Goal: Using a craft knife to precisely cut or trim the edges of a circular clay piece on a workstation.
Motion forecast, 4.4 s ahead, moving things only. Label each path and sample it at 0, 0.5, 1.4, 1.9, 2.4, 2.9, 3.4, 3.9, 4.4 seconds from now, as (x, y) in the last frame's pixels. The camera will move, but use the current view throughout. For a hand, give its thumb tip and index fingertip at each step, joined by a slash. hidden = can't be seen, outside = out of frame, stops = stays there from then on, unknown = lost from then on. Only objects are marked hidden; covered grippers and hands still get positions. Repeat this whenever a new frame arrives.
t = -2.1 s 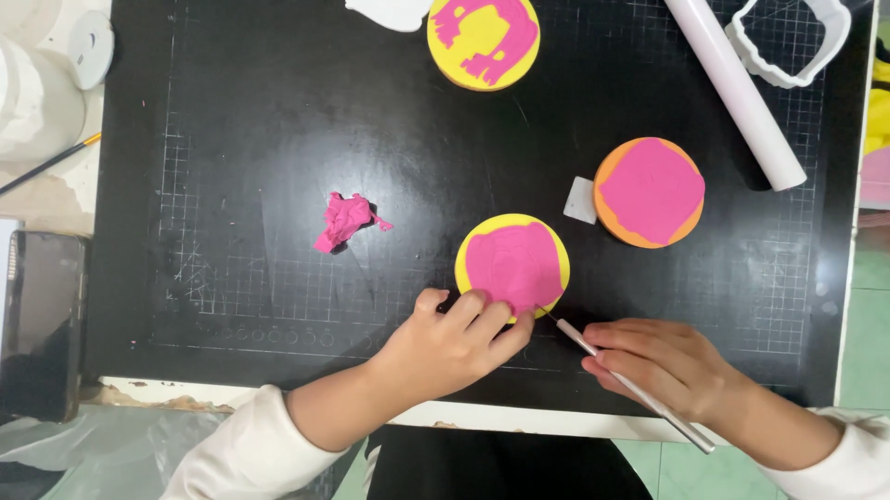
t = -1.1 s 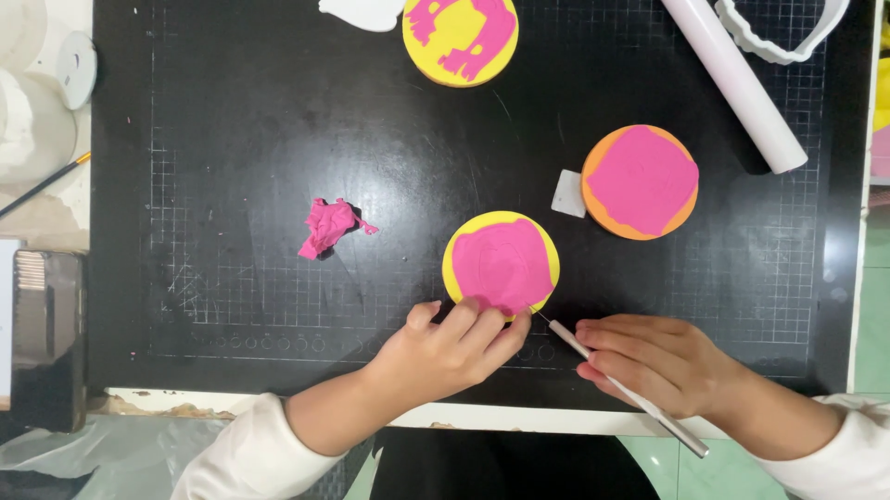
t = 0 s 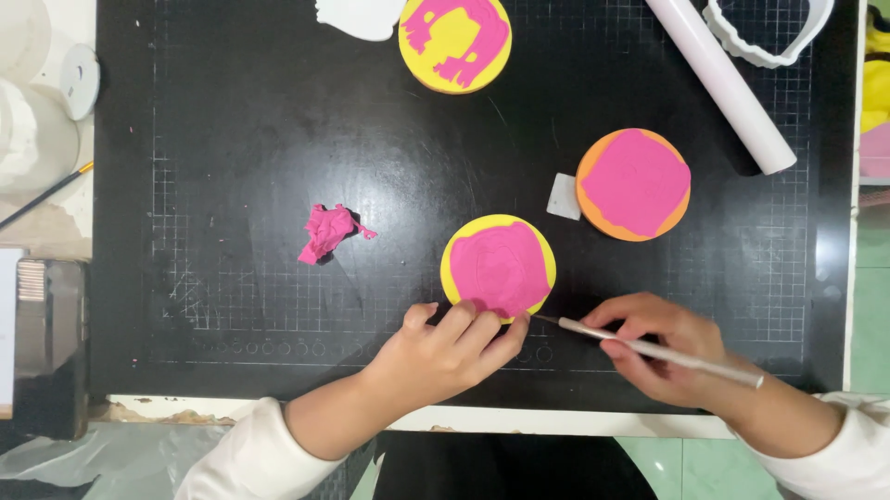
silver craft knife: (649, 349) (648, 260) (642, 306) (641, 305) (642, 316) (645, 319) (644, 321) (619, 297) (620, 309)
left hand: (481, 320)/(513, 317) (506, 337)/(514, 308) (490, 329)/(524, 321) (492, 327)/(524, 318) (489, 326)/(524, 309) (495, 327)/(524, 310) (485, 322)/(521, 310) (509, 344)/(513, 318) (509, 345)/(514, 317)
right hand: (612, 345)/(620, 337) (614, 274)/(624, 257) (590, 308)/(608, 302) (590, 306)/(606, 303) (587, 312)/(606, 311) (591, 315)/(607, 310) (593, 317)/(609, 298) (555, 304)/(569, 261) (555, 305)/(571, 292)

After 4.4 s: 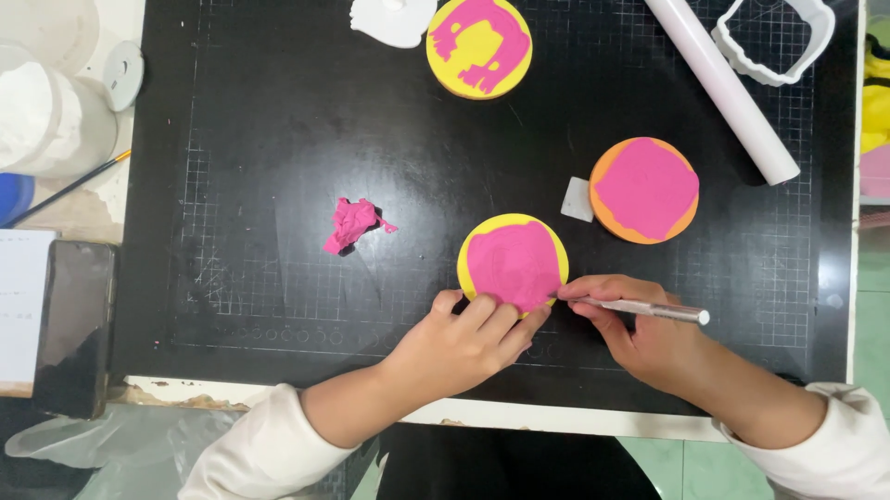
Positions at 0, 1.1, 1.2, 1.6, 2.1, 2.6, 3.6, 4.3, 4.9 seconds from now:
silver craft knife: (633, 307) (647, 356) (648, 359) (646, 363) (633, 367) (629, 371) (692, 336) (649, 246) (631, 304)
left hand: (522, 341)/(529, 314) (523, 343)/(539, 314) (526, 343)/(540, 313) (526, 339)/(545, 304) (527, 345)/(543, 303) (526, 345)/(542, 305) (528, 341)/(544, 290) (516, 342)/(528, 325) (519, 337)/(530, 313)
right hand: (569, 302)/(585, 290) (587, 337)/(610, 338) (584, 338)/(607, 334) (584, 345)/(612, 340) (586, 346)/(603, 348) (584, 348)/(608, 349) (648, 326)/(675, 330) (594, 273)/(621, 229) (571, 307)/(586, 290)

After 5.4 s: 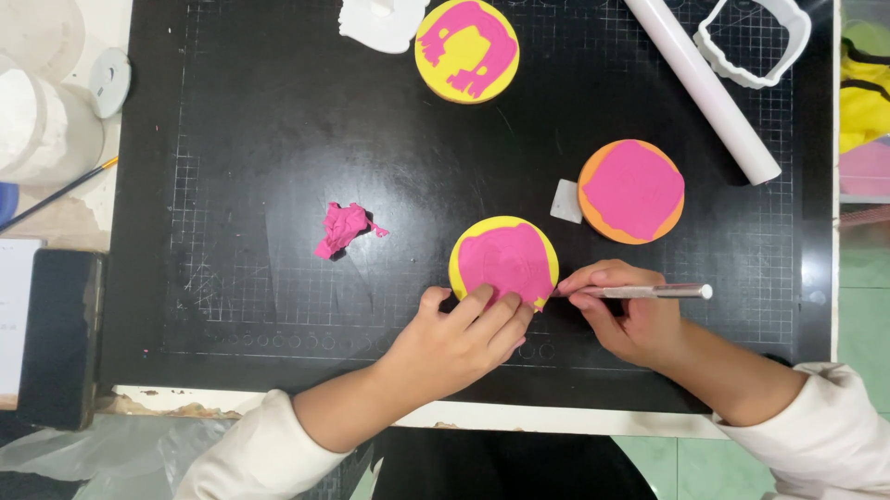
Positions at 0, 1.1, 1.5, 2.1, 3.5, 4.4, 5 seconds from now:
silver craft knife: (631, 292) (611, 293) (606, 294) (602, 297) (602, 291) (613, 296) (620, 338)
right hand: (572, 300)/(588, 278) (552, 299)/(553, 285) (550, 299)/(553, 285) (558, 303)/(554, 275) (550, 293)/(563, 272) (553, 294)/(580, 286) (571, 324)/(577, 301)

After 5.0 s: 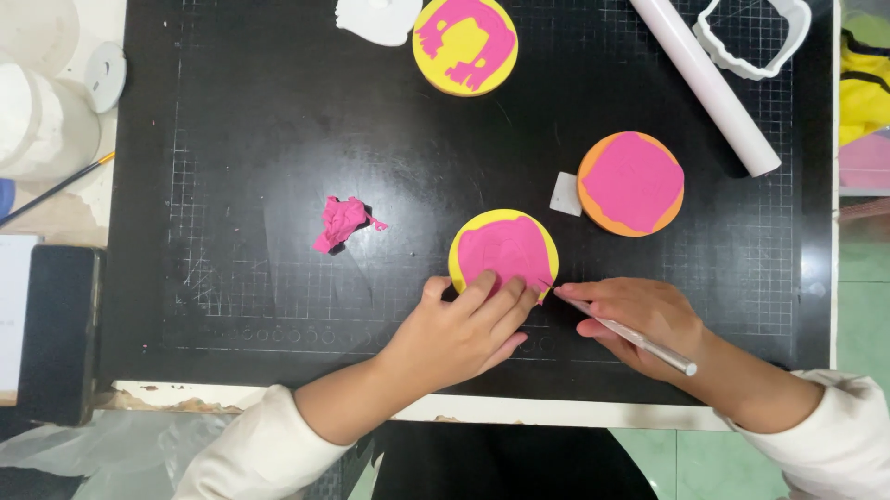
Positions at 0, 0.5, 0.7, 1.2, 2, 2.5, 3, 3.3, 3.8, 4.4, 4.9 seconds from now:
silver craft knife: (620, 329) (627, 341) (629, 341) (640, 318) (634, 323) (632, 330) (636, 327) (642, 302) (638, 299) (637, 305) (635, 306)
right hand: (571, 316)/(577, 293) (589, 334)/(598, 321) (593, 336)/(601, 323) (603, 321)/(612, 306) (590, 324)/(593, 293) (585, 330)/(586, 299) (590, 325)/(590, 294) (601, 309)/(609, 255) (601, 304)/(645, 232) stops

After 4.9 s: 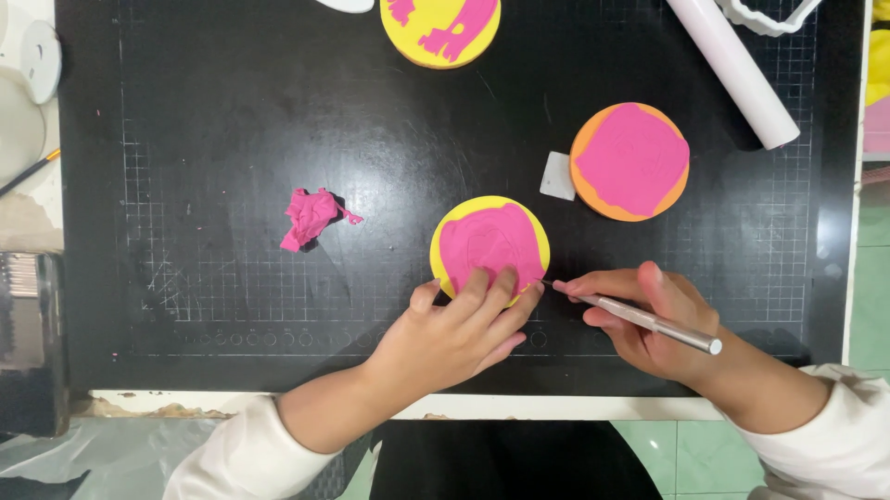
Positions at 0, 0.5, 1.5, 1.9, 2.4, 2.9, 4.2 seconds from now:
silver craft knife: (630, 314) (630, 316) (630, 310) (633, 311) (636, 309) (698, 267) (642, 279)
right hand: (595, 315)/(643, 242) (595, 318)/(642, 251) (596, 313)/(640, 244) (597, 313)/(626, 249) (602, 311)/(619, 250) (705, 274)/(689, 256) (580, 272)/(606, 257)

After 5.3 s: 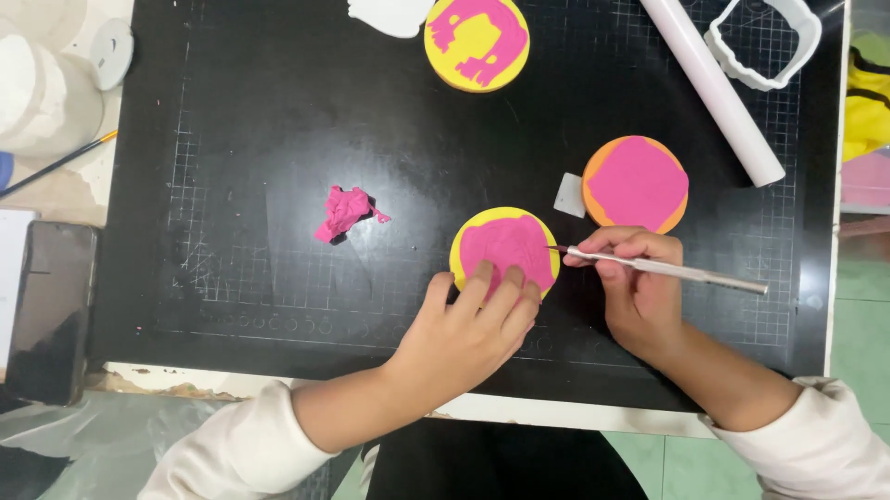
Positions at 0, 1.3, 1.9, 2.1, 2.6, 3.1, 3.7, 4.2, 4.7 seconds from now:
silver craft knife: (656, 267) (624, 292) (620, 293) (620, 292) (619, 292) (645, 293) (646, 328) (643, 334) (640, 333)
left hand: (521, 317)/(530, 289) (518, 315)/(536, 289) (519, 316)/(536, 289) (517, 316)/(535, 289) (520, 316)/(536, 288) (515, 323)/(536, 291) (514, 319)/(535, 285) (517, 322)/(536, 287) (502, 303)/(540, 294)
right hand: (607, 262)/(619, 252) (573, 296)/(606, 234) (566, 290)/(576, 268) (565, 291)/(572, 269) (560, 288)/(577, 273) (595, 292)/(615, 278) (604, 331)/(612, 317) (610, 340)/(610, 324) (603, 333)/(609, 334)

